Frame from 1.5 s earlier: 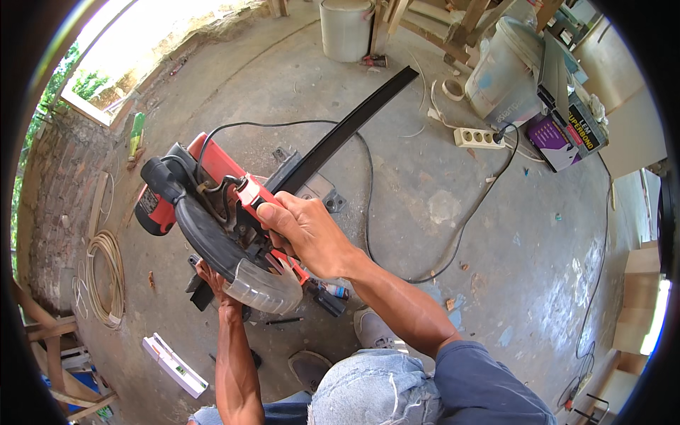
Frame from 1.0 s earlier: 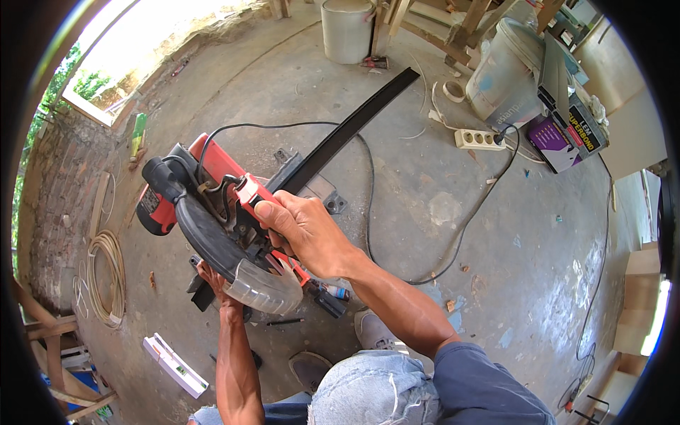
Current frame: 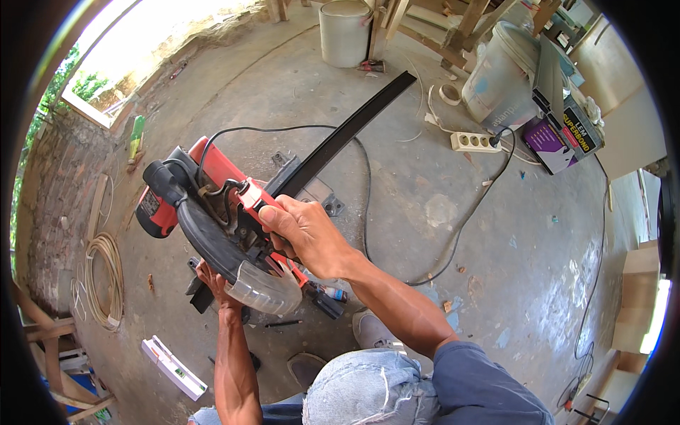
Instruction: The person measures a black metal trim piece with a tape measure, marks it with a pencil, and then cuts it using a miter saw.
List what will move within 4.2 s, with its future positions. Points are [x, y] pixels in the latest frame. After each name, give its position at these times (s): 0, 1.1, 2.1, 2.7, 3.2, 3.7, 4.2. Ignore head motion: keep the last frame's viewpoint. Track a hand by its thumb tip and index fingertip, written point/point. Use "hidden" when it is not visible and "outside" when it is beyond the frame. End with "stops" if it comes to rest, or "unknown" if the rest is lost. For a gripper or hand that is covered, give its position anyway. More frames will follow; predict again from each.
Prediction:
red and black miter saw: [223, 231] [231, 220] [201, 206] [197, 195] stops
long black metal trim piece: [334, 145] [342, 145] [342, 145] [333, 155] [341, 159] [394, 94] [233, 80]
short black metal trim piece: [206, 293] [211, 287] [220, 274] [224, 270] stops
left hand: [242, 274]/[230, 266] [247, 268]/[234, 258] [241, 263]/[233, 253] [242, 269]/[235, 259] [218, 337]/[207, 322] [210, 349]/[195, 326] [284, 227]/[252, 147]
right hand: [261, 210]/[275, 231] [283, 221]/[289, 238] [139, 90]/[151, 101] [337, 160]/[345, 171] [333, 165]/[335, 167] [365, 155]/[373, 135] [319, 249]/[307, 226]

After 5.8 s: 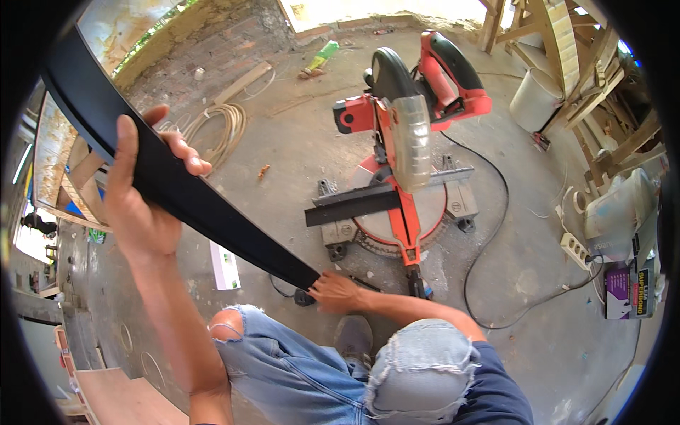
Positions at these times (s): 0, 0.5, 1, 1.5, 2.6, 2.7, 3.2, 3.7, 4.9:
long black metal trim piece: [181, 191] [193, 145] [305, 88] [293, 114] [227, 101] [230, 100] [227, 100] [228, 101] [212, 201]
black and yellow tape measure: [305, 296] [379, 298] [376, 186] [368, 200] [379, 250] [373, 246] [367, 244] [367, 245] [449, 254]
left hand: [127, 125]/[173, 110] [214, 128]/[239, 137] [367, 167]/[367, 153] [353, 173]/[342, 162] [227, 117]/[300, 133] [226, 115]/[298, 128] [226, 120]/[300, 134] [229, 121]/[301, 136] [109, 175]/[130, 173]
right hand: [323, 303]/[314, 293] [378, 309]/[375, 284] [372, 217]/[369, 166] [352, 218]/[365, 170] [378, 241]/[372, 224] [371, 237]/[366, 220] [363, 233]/[357, 216] [364, 234]/[357, 219] [433, 265]/[435, 234]

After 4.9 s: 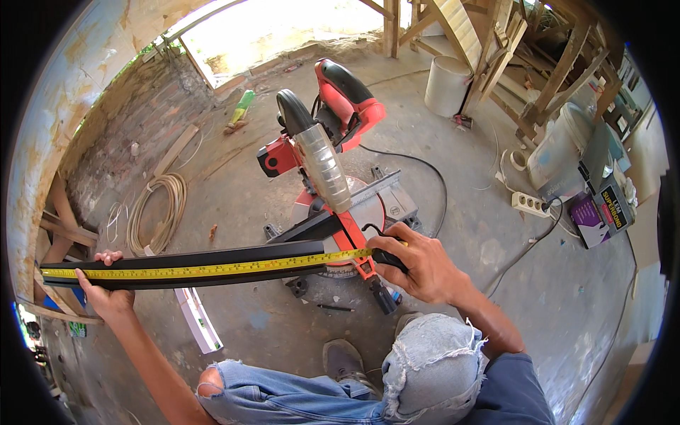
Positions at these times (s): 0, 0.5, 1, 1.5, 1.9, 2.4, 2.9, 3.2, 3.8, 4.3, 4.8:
long black metal trim piece: [175, 271] [172, 273] [171, 272] [173, 269] [172, 269] [172, 269] [175, 272] [145, 258] [162, 183] [166, 184] [175, 190]
black and yellow tape measure: [390, 254] [393, 242] [398, 238] [400, 235] [401, 233] [400, 234] [397, 224] [403, 227] [438, 263] [441, 267] [454, 275]
left hand: [79, 263]/[97, 259] [73, 270]/[88, 268] [71, 271]/[85, 268] [72, 270]/[85, 266] [72, 272]/[85, 267] [71, 271]/[85, 266] [69, 276]/[87, 264] [79, 239]/[112, 233] [175, 235]/[186, 240] [179, 229]/[189, 242] [180, 249]/[194, 251]
right hand: [380, 269]/[373, 241] [381, 258]/[371, 231] [388, 254]/[378, 230] [391, 251]/[380, 226] [389, 249]/[382, 224] [387, 250]/[380, 225] [384, 244]/[376, 216] [400, 239]/[391, 212] [433, 255]/[429, 243] [437, 263]/[439, 253] [444, 268]/[451, 260]

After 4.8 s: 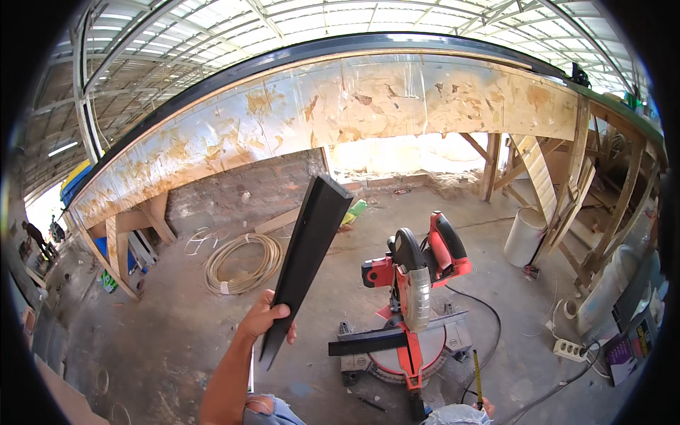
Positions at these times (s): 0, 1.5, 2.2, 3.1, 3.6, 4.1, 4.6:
long black metal trim piece: [300, 266] [263, 274] [261, 305] [255, 301] stops
black and yellow tape measure: [480, 408] [489, 416] [481, 424] stops
left hand: [288, 309]/[290, 315] [249, 273]/[286, 294] [176, 277]/[196, 276] [169, 279]/[190, 276] stops
right hand: [473, 401]/[482, 395] [483, 424]/[496, 419] [472, 419]/[491, 413] [373, 361]/[370, 346] [368, 353]/[367, 341] [364, 359]/[362, 351] [359, 356]/[356, 348]

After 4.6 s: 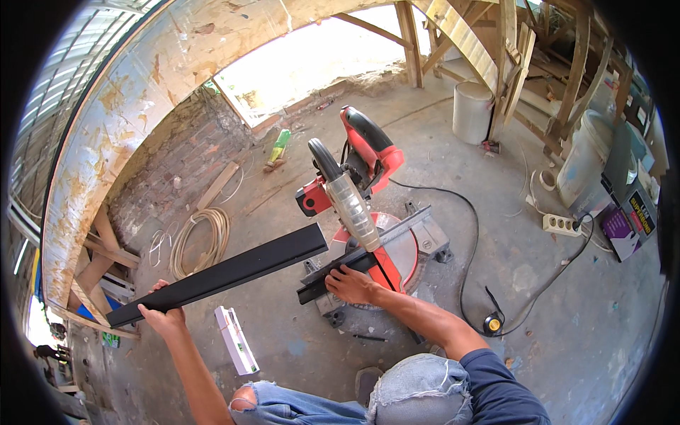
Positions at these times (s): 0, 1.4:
long black metal trim piece: [212, 279] [289, 314]
short black metal trim piece: [336, 278] [519, 269]
left hand: [137, 305]/[150, 293] [231, 310]/[245, 313]
right hand: [338, 291]/[331, 283] [510, 258]/[518, 263]

